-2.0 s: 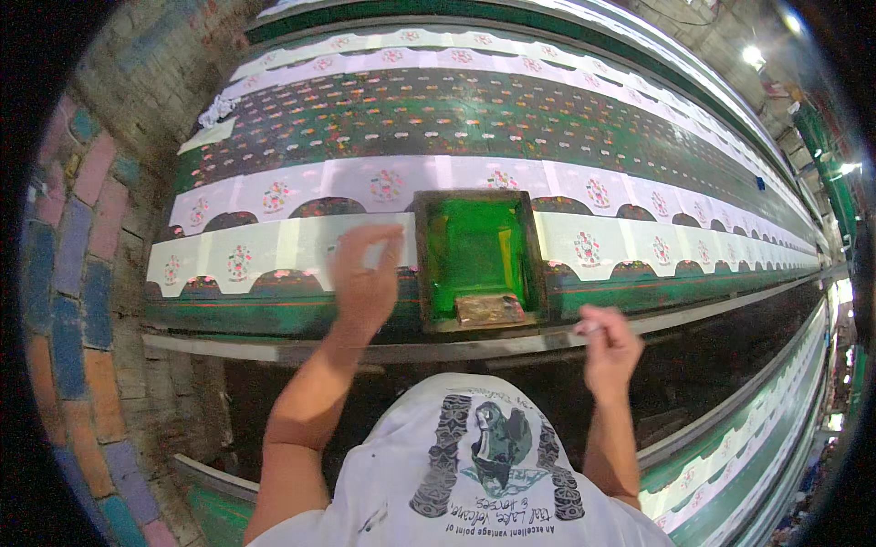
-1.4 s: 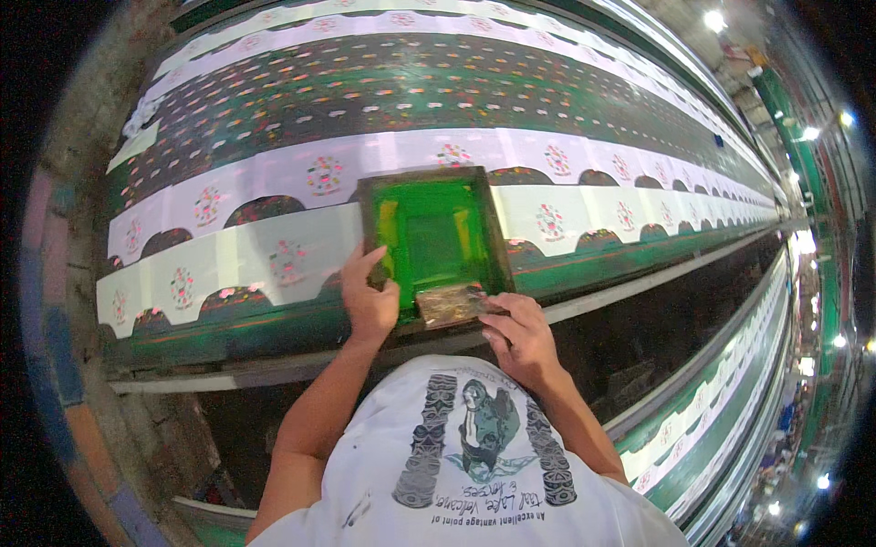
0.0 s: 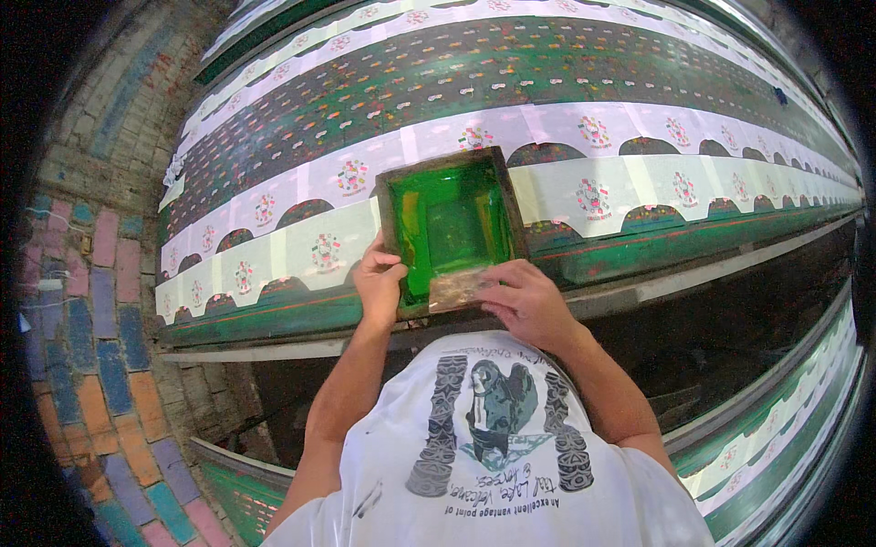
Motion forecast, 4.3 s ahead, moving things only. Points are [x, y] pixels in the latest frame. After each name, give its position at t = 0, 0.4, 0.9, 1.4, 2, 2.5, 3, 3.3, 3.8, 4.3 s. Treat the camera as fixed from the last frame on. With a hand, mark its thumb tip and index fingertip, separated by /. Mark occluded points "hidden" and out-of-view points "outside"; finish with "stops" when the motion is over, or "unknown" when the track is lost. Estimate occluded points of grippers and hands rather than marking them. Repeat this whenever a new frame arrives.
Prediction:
wooden screen-printing frame with green mesh: [450, 230] [449, 230] [452, 232] [455, 230] [462, 235] [461, 233] [543, 212] [585, 207] stops
small wooden squeegee: [461, 290] [450, 286] [460, 297] [457, 217] [473, 238] [478, 293] [563, 276] [563, 276] [571, 272] [585, 263]
left hand: [403, 268]/[395, 262] [400, 270]/[393, 265] [403, 269]/[395, 266] [408, 268]/[401, 267] [420, 267]/[414, 266] [414, 274]/[412, 258] [497, 254]/[495, 249] [543, 249]/[540, 241] [538, 251]/[534, 246] [547, 252]/[543, 245]
right hand: [491, 310]/[480, 290] [463, 300]/[445, 284] [476, 303]/[455, 290] [465, 224]/[440, 214] [473, 247]/[437, 232] [476, 316]/[456, 292] [614, 264]/[616, 242] [650, 261]/[652, 241] [618, 273]/[608, 254] [623, 263]/[610, 247]

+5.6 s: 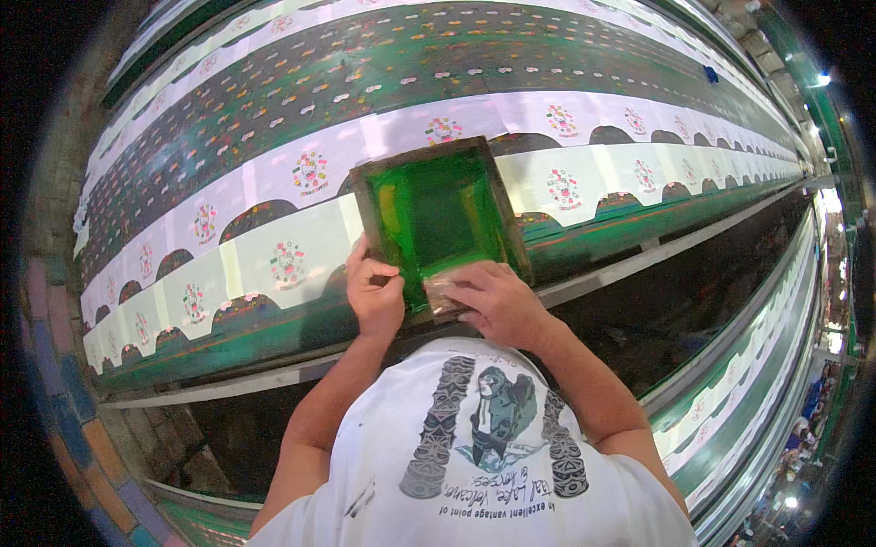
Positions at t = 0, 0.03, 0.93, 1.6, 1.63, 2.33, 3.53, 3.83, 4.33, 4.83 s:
wooden screen-printing frame with green mesh: [438, 227] [437, 226] [566, 193] [553, 191] [553, 193] [561, 197] [598, 187] [638, 181] stops
small wooden squeegee: [457, 289] [456, 288] [590, 244] [592, 245] [592, 244] [554, 150] [614, 237] [614, 237] [626, 228] [608, 232]
left hand: [396, 275]/[393, 273] [395, 276]/[392, 273] [517, 236]/[516, 231] [515, 239]/[516, 234] [515, 239]/[515, 235] [520, 236]/[524, 235] [562, 227]/[568, 218] [607, 214]/[612, 206] stops
right hand: [472, 309]/[452, 288] [472, 310]/[455, 288] [617, 249]/[619, 231] [605, 255]/[589, 240] [605, 254]/[591, 240] [573, 161]/[551, 145] [644, 237]/[646, 218] [673, 226]/[675, 211] [673, 232]/[667, 217] [675, 230]/[665, 217]

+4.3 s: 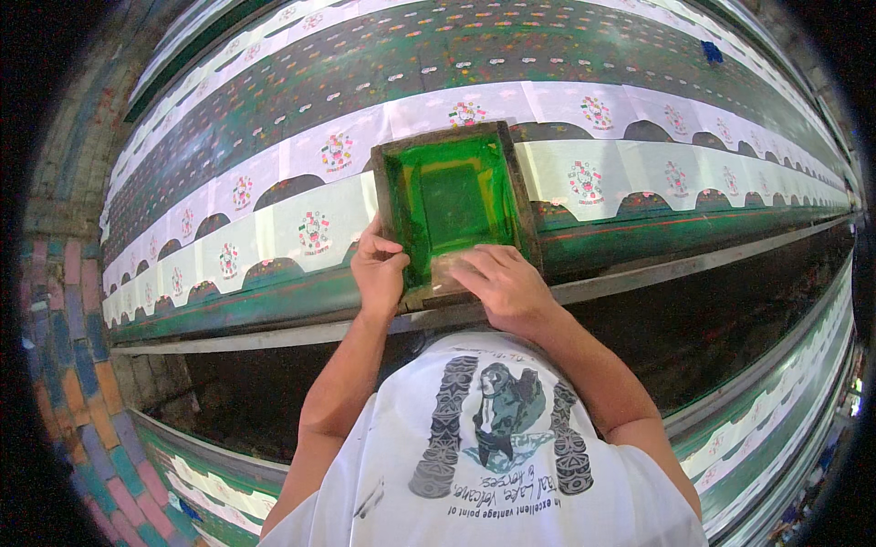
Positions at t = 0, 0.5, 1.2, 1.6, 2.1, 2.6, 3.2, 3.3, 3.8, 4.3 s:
wooden screen-printing frame with green mesh: [454, 212] [454, 211] [464, 213] [462, 212] [452, 209] [543, 194] [581, 194] stops
small wooden squeegee: [463, 271] [473, 271] [481, 174] [505, 257] [511, 275] [511, 275] [527, 271] [529, 272] [554, 247] [565, 176]
left hand: [405, 257]/[395, 250] [407, 258]/[397, 252] [413, 256]/[410, 254] [417, 255]/[413, 255] [411, 256]/[406, 251] [497, 238]/[497, 235] [534, 237]/[531, 231] [534, 238]/[531, 232] [540, 236]/[542, 233] [550, 233]/[550, 232]
right hand: [479, 289]/[457, 267] [487, 285]/[457, 266] [476, 180]/[446, 165] [481, 259]/[451, 243] [491, 284]/[487, 257] [606, 259]/[611, 235] [612, 266]/[601, 246] [611, 263]/[595, 243] [614, 235]/[595, 217] [605, 173]/[580, 157]

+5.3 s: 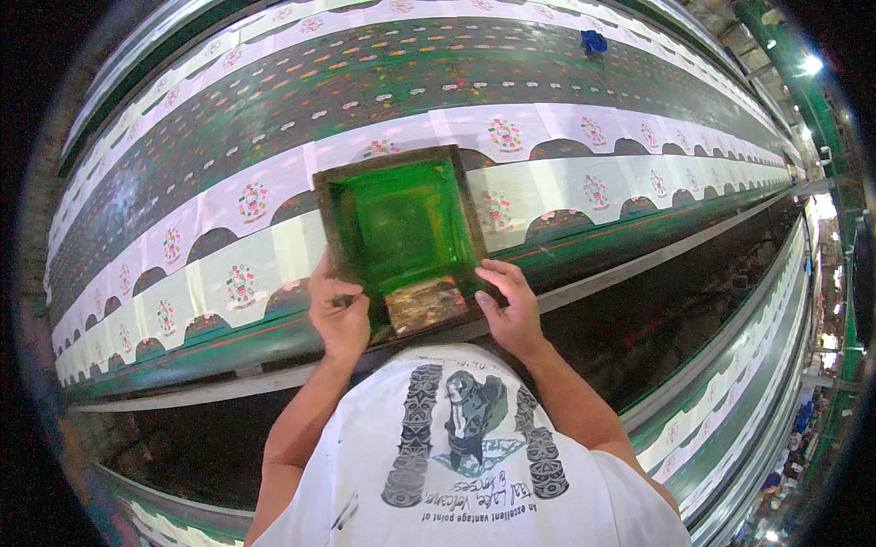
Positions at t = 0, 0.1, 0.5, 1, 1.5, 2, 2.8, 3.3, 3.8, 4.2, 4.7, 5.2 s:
wooden screen-printing frame with green mesh: [402, 243] [429, 233] [488, 223] [485, 223] [494, 222] [494, 222] [494, 222] [493, 221] [542, 206] [595, 200] [583, 202] [587, 202]
small wooden squeegee: [424, 305] [424, 305] [424, 305] [494, 271] [506, 265] [480, 183] [512, 276] [487, 285] [487, 285] [487, 285] [587, 247] [588, 238]
left hand: [360, 294]/[357, 290] [388, 284]/[386, 280] [444, 270]/[441, 264] [439, 272]/[435, 266] [468, 270]/[458, 264] [703, 488]/[727, 479] [525, 336]/[535, 350] [446, 270]/[438, 235] [500, 251]/[506, 239] [555, 236]/[556, 228] stops
right hand: [480, 295]/[480, 270] [505, 287]/[506, 262] [553, 274]/[554, 251] [522, 280]/[505, 263] [528, 274]/[507, 259] [506, 186]/[482, 175] [531, 290]/[511, 275] [560, 277]/[561, 256] [598, 264]/[598, 244] [641, 250]/[641, 236] [623, 250]/[610, 236] [624, 241]/[610, 226]

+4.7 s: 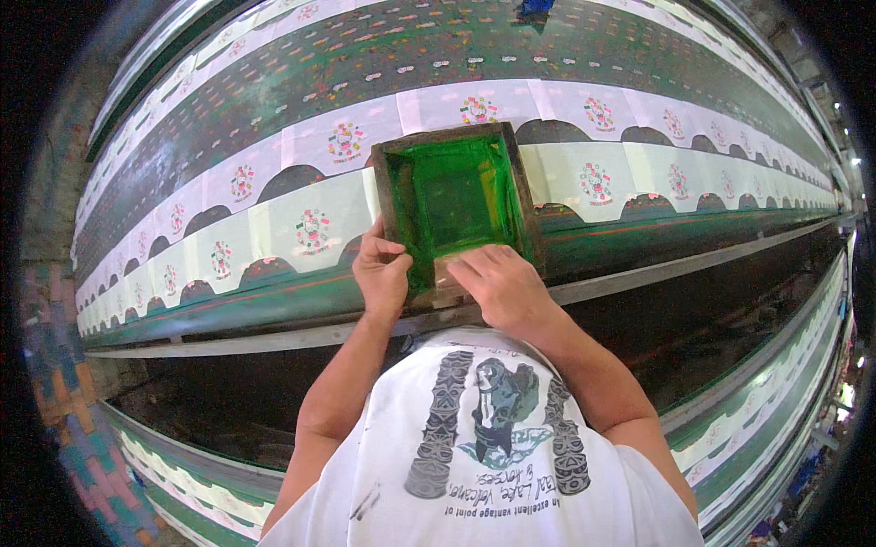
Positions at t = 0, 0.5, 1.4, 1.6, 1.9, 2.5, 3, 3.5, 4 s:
wooden screen-printing frame with green mesh: [457, 212] [459, 212] [459, 210] [464, 210] [459, 212] [455, 211] [466, 207] [587, 192] [599, 194]
small wooden squeegee: [465, 269] [478, 256] [484, 204] [472, 161] [467, 204] [471, 256] [592, 254] stops
left hand: [407, 256]/[398, 251] [412, 254]/[406, 250] [413, 245]/[398, 218] [413, 244]/[398, 219] [408, 247]/[393, 223] [411, 249]/[393, 220] [415, 256]/[410, 239] [536, 235]/[535, 226] [534, 235]/[531, 231]
right hand: [476, 286]/[457, 264] [486, 272]/[462, 249] [482, 194]/[457, 213] [480, 168]/[454, 163] [479, 211]/[454, 197] [486, 268]/[463, 252] [541, 274]/[544, 250] [641, 258]/[644, 236] [651, 258]/[654, 239]

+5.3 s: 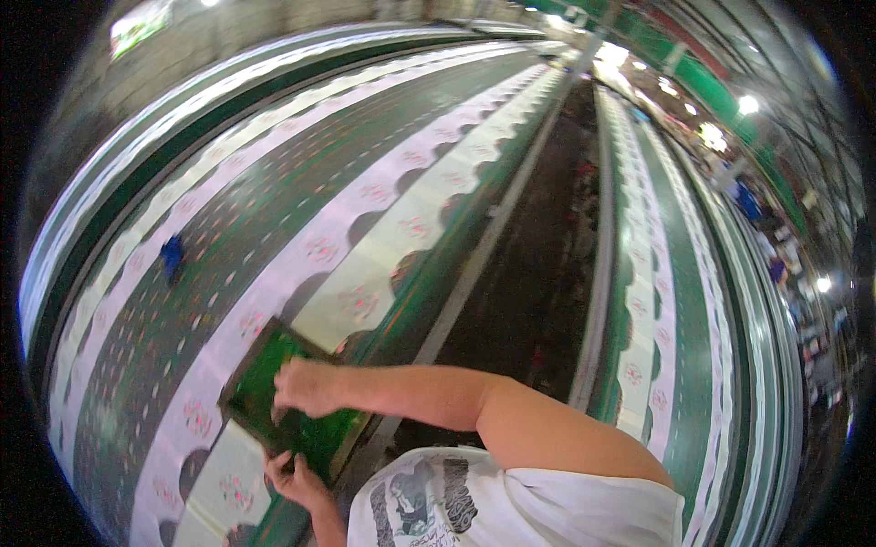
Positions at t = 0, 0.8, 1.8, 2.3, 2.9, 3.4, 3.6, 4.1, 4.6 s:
wooden screen-printing frame with green mesh: [293, 408] [336, 408] stops
small wooden squeegee: [282, 401] hidden [373, 435] stops
left hand: [300, 459]/[288, 457] [403, 448]/[393, 433] [526, 435]/[533, 431] [509, 439]/[528, 427] [509, 439]/[529, 430] [511, 439]/[528, 416] [515, 435]/[533, 419] [500, 449]/[522, 429] [502, 450]/[509, 431]
right hand: [299, 407]/[285, 414] outside outside outside outside outside outside outside outside

